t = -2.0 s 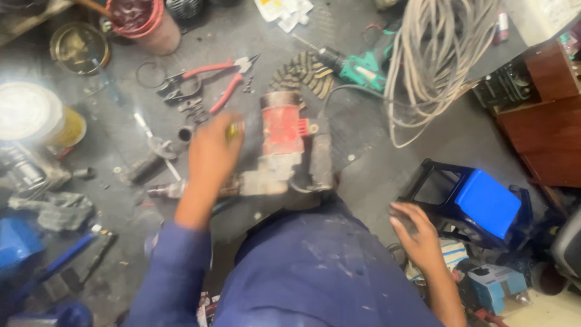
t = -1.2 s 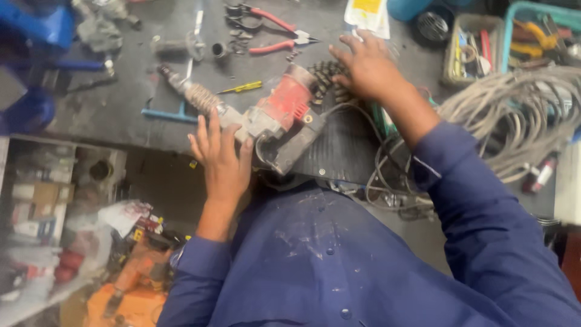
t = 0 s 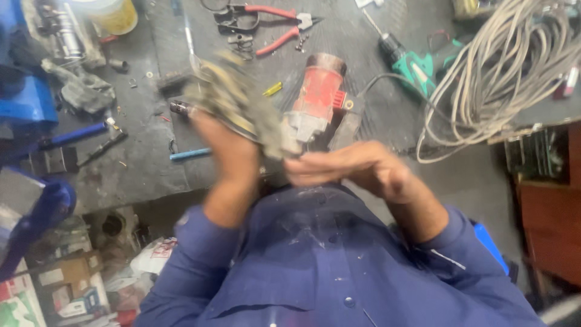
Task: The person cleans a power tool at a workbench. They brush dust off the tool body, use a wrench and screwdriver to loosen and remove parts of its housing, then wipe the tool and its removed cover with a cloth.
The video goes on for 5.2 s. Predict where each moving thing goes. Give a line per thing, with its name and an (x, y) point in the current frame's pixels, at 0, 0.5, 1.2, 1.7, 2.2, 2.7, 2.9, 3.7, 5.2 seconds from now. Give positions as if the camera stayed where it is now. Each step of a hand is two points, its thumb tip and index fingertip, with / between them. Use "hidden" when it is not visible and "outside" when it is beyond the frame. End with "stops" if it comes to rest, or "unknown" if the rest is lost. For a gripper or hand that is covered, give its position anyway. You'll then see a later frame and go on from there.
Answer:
red and grey rotary hammer: (304, 125) (304, 125) (304, 125) (304, 125) (304, 125) (304, 125) (303, 121) (339, 128) (359, 101)
striped cloth: (238, 100) (362, 147) (413, 86) (396, 96) (438, 121) (285, 172) (216, 172) (205, 137) (148, 125)
round dark grease cap: hidden hidden hidden hidden hidden hidden hidden (333, 129) (354, 101)
left hand: (263, 102)/(226, 79) (365, 135)/(376, 148) (417, 111)/(430, 61) (408, 81)/(389, 99) (426, 122)/(423, 99) (291, 165)/(286, 158) (206, 172)/(204, 164) (228, 147)/(213, 138) (243, 163)/(218, 140)
right hand: (409, 166)/(310, 148) (353, 143)/(389, 94) (416, 63)/(396, 68) (487, 104)/(372, 121) (410, 166)/(433, 81) (372, 136)/(370, 106) (343, 170)/(331, 144) (404, 115)/(394, 110) (435, 70)/(416, 68)

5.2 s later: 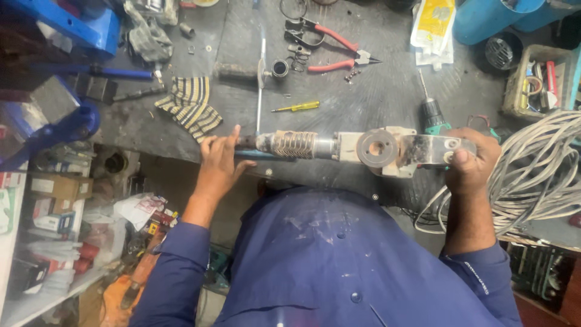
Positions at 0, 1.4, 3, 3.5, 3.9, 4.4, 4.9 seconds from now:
red and grey rotary hammer: (381, 150) (356, 177) (361, 155) (360, 149) (364, 152) (357, 160) (361, 165)
round dark grease cap: (377, 148) (344, 179) (349, 159) (348, 152) (350, 154) (350, 161) (350, 166)
blue T-handle socket wrench: (260, 107) (240, 85) (227, 82) stops
left hand: (254, 161)/(242, 131) (266, 74)/(270, 46) (374, 180)/(358, 124) (370, 168)/(351, 128) (373, 172)/(356, 131) (367, 177)/(366, 135) (364, 181)/(369, 138)
right hand: (461, 153)/(445, 143) (422, 199)/(411, 178) (495, 207)/(545, 137) unknown

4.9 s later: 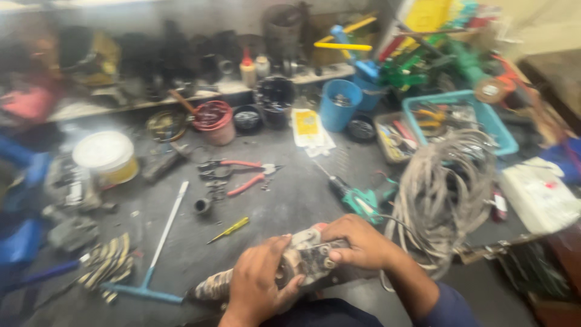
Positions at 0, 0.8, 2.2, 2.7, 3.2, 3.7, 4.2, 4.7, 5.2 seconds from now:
red and grey rotary hammer: (300, 261) (291, 233) hidden hidden hidden (300, 239) (287, 244) (279, 259) (276, 249)
silver pin spanner: hidden hidden hidden hidden hidden (461, 156) (281, 244) (260, 250) (259, 236)
round dark grease cap: (283, 270) hidden hidden hidden hidden (283, 245) (278, 256) (273, 267) (269, 256)
coiled grey power cable: (445, 195) (445, 195) (414, 212) (420, 179) stops
left hand: (302, 277)/(287, 237) (326, 235)/(309, 209) unknown
right hand: (331, 260)/(328, 248) (382, 219)/(388, 200) (445, 215)/(460, 198) (463, 142)/(459, 135) (479, 131)/(478, 128) (447, 156)/(460, 150) (291, 243)/(277, 219) (302, 233)/(306, 220) (298, 216)/(305, 208)

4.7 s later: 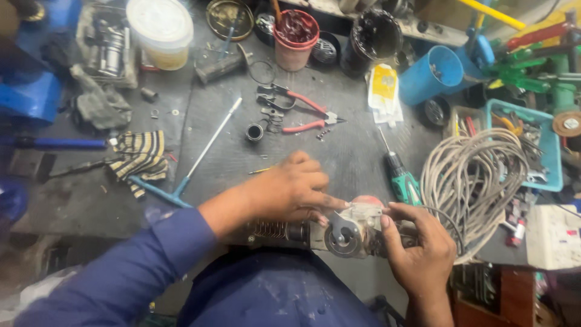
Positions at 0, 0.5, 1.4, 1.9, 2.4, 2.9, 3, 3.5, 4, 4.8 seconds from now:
red and grey rotary hammer: (350, 233) (347, 220) (344, 196) (348, 204) (348, 202) (350, 201) (351, 206) (356, 199) (353, 203) (376, 220)
silver pin spanner: (332, 216) (339, 204) (327, 186) (322, 187) (322, 192) (314, 200) (310, 204) (308, 210) (320, 236) (293, 186)
round dark grease cap: (343, 238) (342, 227) (341, 208) (342, 210) (341, 214) (342, 213) (341, 215) (339, 198) (338, 199) (312, 205)
left hand: (321, 226)/(344, 210) (328, 212)/(350, 204) (319, 192)/(330, 181) (312, 230)/(340, 157) (315, 229)/(326, 168) (316, 230)/(317, 171) (318, 230)/(314, 176) (275, 231)/(284, 209) (306, 278)/(300, 260) (305, 143)/(296, 144)
right hand: (386, 217)/(395, 206) (386, 198)/(394, 192) (377, 171)/(383, 167) (384, 183)/(387, 181) (384, 178)/(388, 178) (389, 172)/(395, 174) (391, 172)/(396, 176) (382, 188)/(385, 170) (379, 200)/(382, 176) (433, 187)/(401, 195)

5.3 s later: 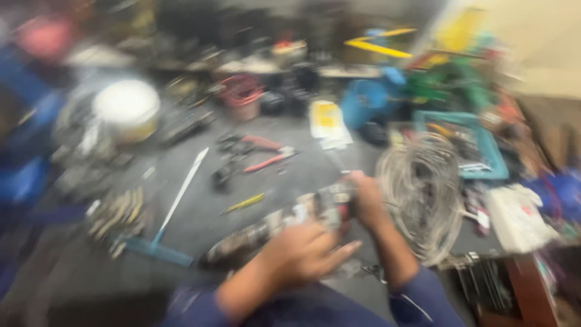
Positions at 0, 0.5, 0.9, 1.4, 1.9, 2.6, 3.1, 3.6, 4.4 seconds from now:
red and grey rotary hammer: (304, 218) (314, 223) (284, 227) (307, 222) (309, 225) (316, 232) (308, 235) (309, 234) (313, 228)
silver pin spanner: (262, 222) (270, 228) (360, 234) (278, 254) (275, 212) (333, 183) (239, 254) (225, 213) (225, 213)
round dark grease cap: (287, 229) (302, 226) (297, 226) (291, 227) (288, 231) (298, 235) (296, 240) stops
left hand: (331, 257)/(347, 241) (248, 228)/(243, 224) (338, 233)/(348, 218) (272, 279)/(265, 262) (270, 181)/(264, 176) (335, 198)/(326, 172) (208, 234)/(215, 234) (244, 239)/(231, 218) (302, 254)/(295, 227)
right hand: (345, 182)/(341, 176) (371, 186)/(348, 200) (365, 179)/(345, 194) (361, 184)/(343, 201) (363, 188)/(344, 204) (363, 189)/(346, 202) (367, 202)/(345, 215) stops

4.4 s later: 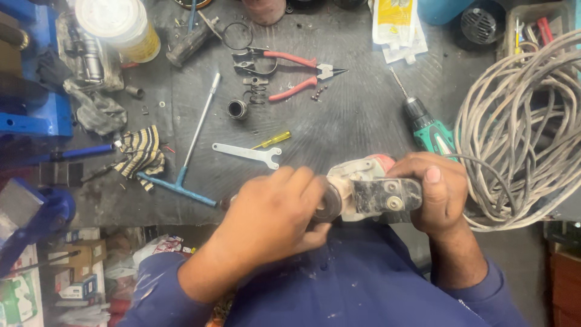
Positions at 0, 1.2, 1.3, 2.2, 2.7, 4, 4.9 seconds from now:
red and grey rotary hammer: (343, 193) (334, 193) (334, 194) (336, 199) (336, 198) (337, 211) (336, 196)
round dark grease cap: (324, 202) (276, 181) (271, 181) (253, 165) (225, 133) (216, 127) (216, 127)
left hand: (323, 226)/(316, 194) (269, 212)/(276, 153) (256, 206)/(272, 158) (230, 172)/(256, 166) (211, 133)/(224, 136) (317, 227)/(305, 194) (288, 208)/(279, 187)
right hand: (429, 170)/(393, 175) (427, 165)/(392, 175) (425, 167)/(391, 179) (420, 190)/(393, 194) (421, 190)/(394, 193) (417, 213)/(394, 206) (426, 176)/(394, 178)

